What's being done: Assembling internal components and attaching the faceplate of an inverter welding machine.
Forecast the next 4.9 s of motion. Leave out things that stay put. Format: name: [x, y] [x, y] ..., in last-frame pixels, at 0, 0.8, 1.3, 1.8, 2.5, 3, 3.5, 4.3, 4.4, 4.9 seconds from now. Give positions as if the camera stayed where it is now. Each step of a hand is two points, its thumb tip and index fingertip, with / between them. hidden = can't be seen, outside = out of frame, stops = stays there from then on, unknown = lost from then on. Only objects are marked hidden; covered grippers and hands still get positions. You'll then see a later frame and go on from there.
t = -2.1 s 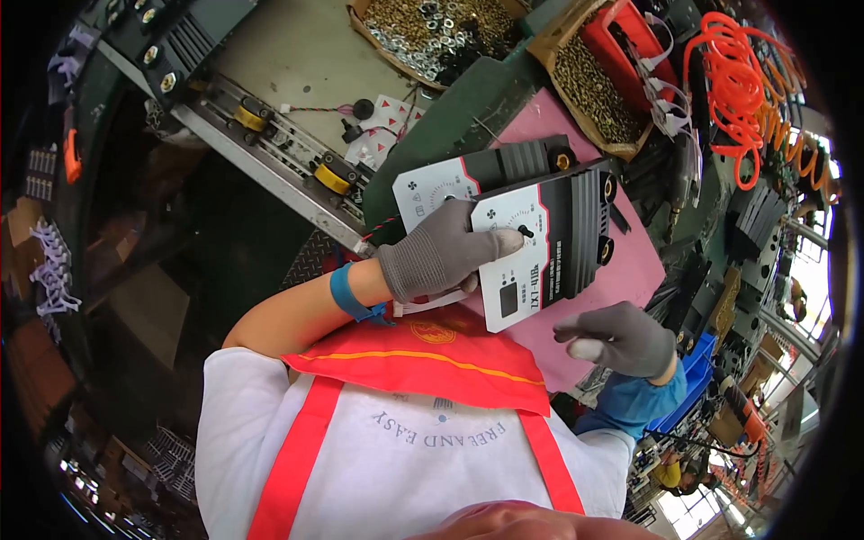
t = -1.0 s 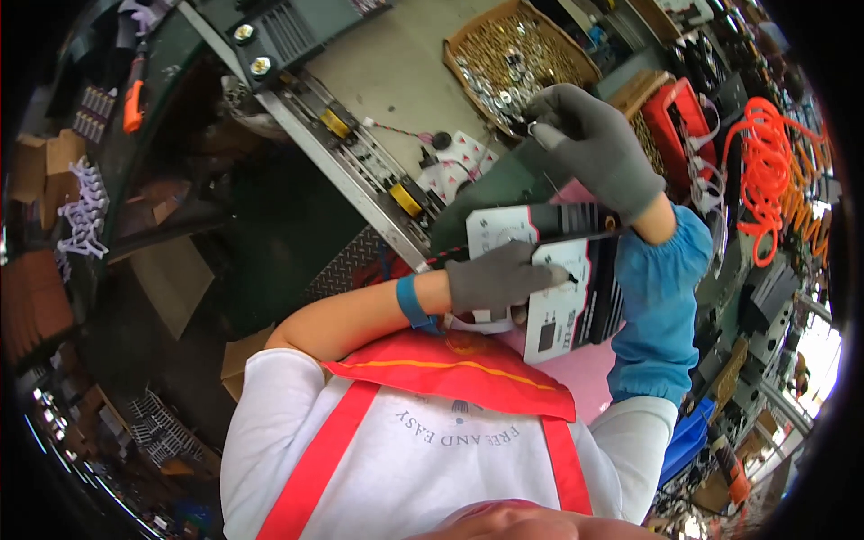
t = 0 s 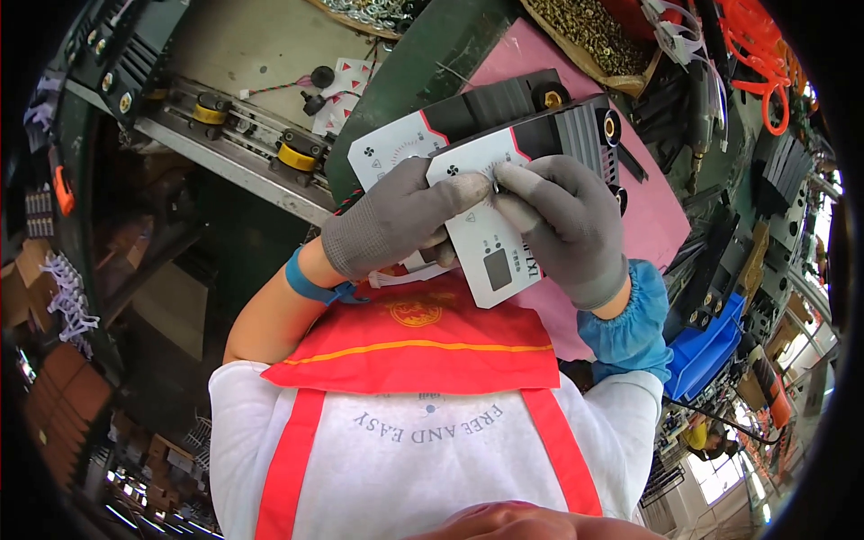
black welder front panel with white faceplate and two brass sockets: [527, 189] [521, 195] [521, 195] [523, 195] [538, 189] [539, 192] [549, 212] [554, 219] stops
small silver nut: [494, 182] [498, 189] [497, 191] [493, 194] [487, 198] [479, 169] [503, 181] hidden hidden hidden
grey pneumatic nut driver: [702, 111] [702, 111] [702, 111] [702, 111] [702, 111] [702, 111] [772, 258] [692, 309] [694, 308] [755, 319]
left hand: [484, 178]/[486, 199] [474, 173]/[469, 206] [480, 202]/[466, 208] [478, 180]/[474, 209] [475, 183]/[474, 224] [469, 152]/[464, 190] [497, 168]/[490, 210] [536, 182]/[506, 220] [536, 183]/[505, 219] [538, 186]/[511, 225]
right hand: [507, 204]/[503, 171] [501, 212]/[520, 194] [517, 208]/[507, 176] [519, 207]/[498, 176] [525, 228]/[533, 208] [660, 83]/[702, 67] [787, 221]/[749, 239] [718, 312]/[762, 253] [719, 304]/[740, 258] [800, 336]/[794, 285]

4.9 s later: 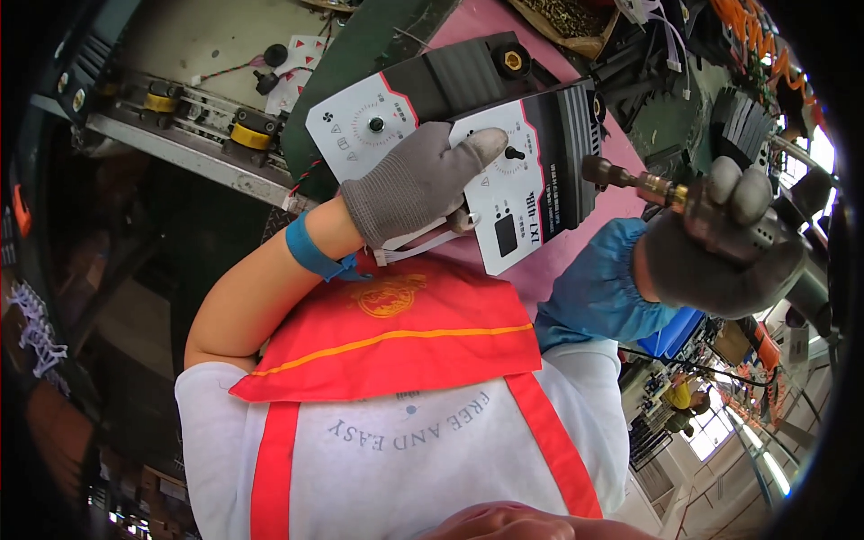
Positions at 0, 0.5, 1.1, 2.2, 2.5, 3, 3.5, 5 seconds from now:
black welder front panel with white faceplate and two brass sockets: [527, 173] [539, 161] [539, 133] [516, 146] [513, 151] [511, 153] [509, 155] [513, 161]
small silver nut: hidden [407, 257] [407, 257] [502, 128] [503, 129] [498, 129] [497, 134] hidden
grey pneumatic nut driver: [749, 236] [655, 125] [641, 116] stops
left hand: [509, 137]/[482, 184] [505, 116]/[494, 162] [500, 79]/[488, 131] [493, 108]/[481, 164] [495, 111]/[486, 160] [491, 113]/[482, 158] [495, 116]/[481, 147] [477, 163]/[496, 134]
right hand: [793, 253]/[779, 203] [629, 137]/[676, 129] [449, 273]/[415, 251] [518, 164]/[517, 125] [513, 156]/[519, 120] [520, 143]/[515, 114] [520, 145]/[509, 112] [502, 156]/[514, 129]

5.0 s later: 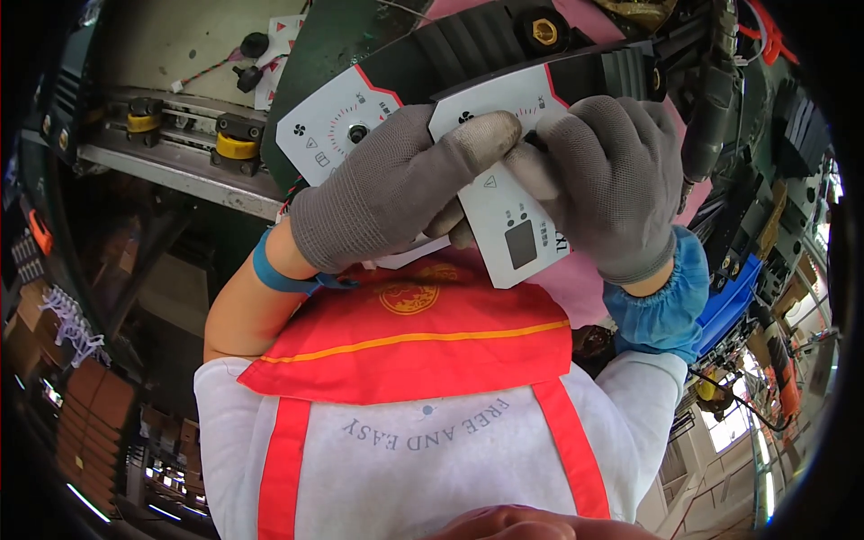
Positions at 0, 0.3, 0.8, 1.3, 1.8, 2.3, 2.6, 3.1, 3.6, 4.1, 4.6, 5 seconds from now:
black welder front panel with white faceplate and two brass sockets: [547, 151] [559, 168] [585, 171] [584, 175] [586, 170] [586, 193] [602, 196] stops
small silver nut: hidden [527, 156] [558, 149] [563, 149] [562, 156] [561, 164] [558, 151] [558, 151] hidden hidden hidden hidden
grey pneumatic nut driver: [709, 115] [713, 99] [703, 93] [784, 301] [741, 290] [780, 375] [774, 327] [764, 291] [810, 326] hidden hidden hidden
left hand: [488, 181]/[518, 137] [516, 139]/[512, 178] [561, 145]/[533, 202] [565, 144]/[545, 196] [561, 138]/[549, 182] [500, 173]/[467, 179] [217, 212]/[237, 207] [334, 118]/[331, 118] [328, 141]/[325, 138] [219, 60]/[224, 47] unknown
right hand: [527, 163]/[541, 133] [687, 118]/[731, 105] [694, 121]/[759, 121] unknown

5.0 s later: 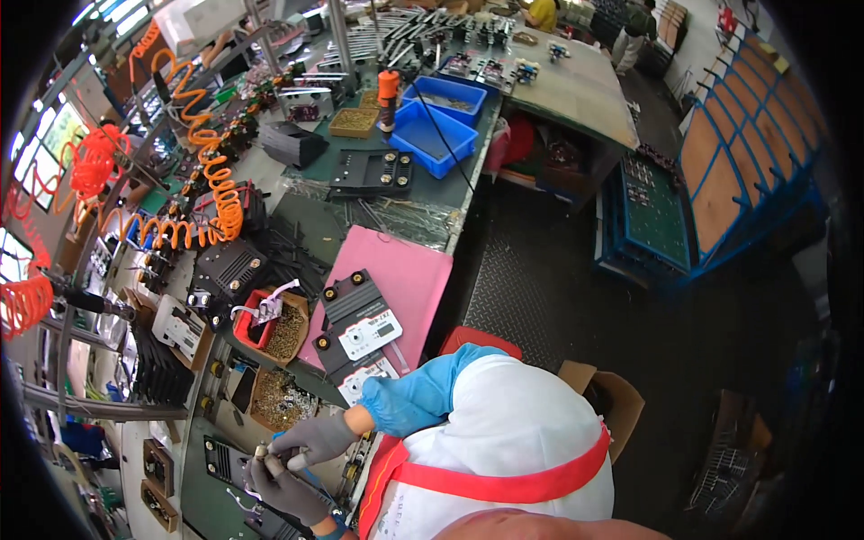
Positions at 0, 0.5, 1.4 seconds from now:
left hand: [266, 460]/[258, 450] [294, 470]/[283, 461] outside
right hand: [292, 465]/[270, 455] [255, 467]/[223, 467] [218, 358]/[218, 360]

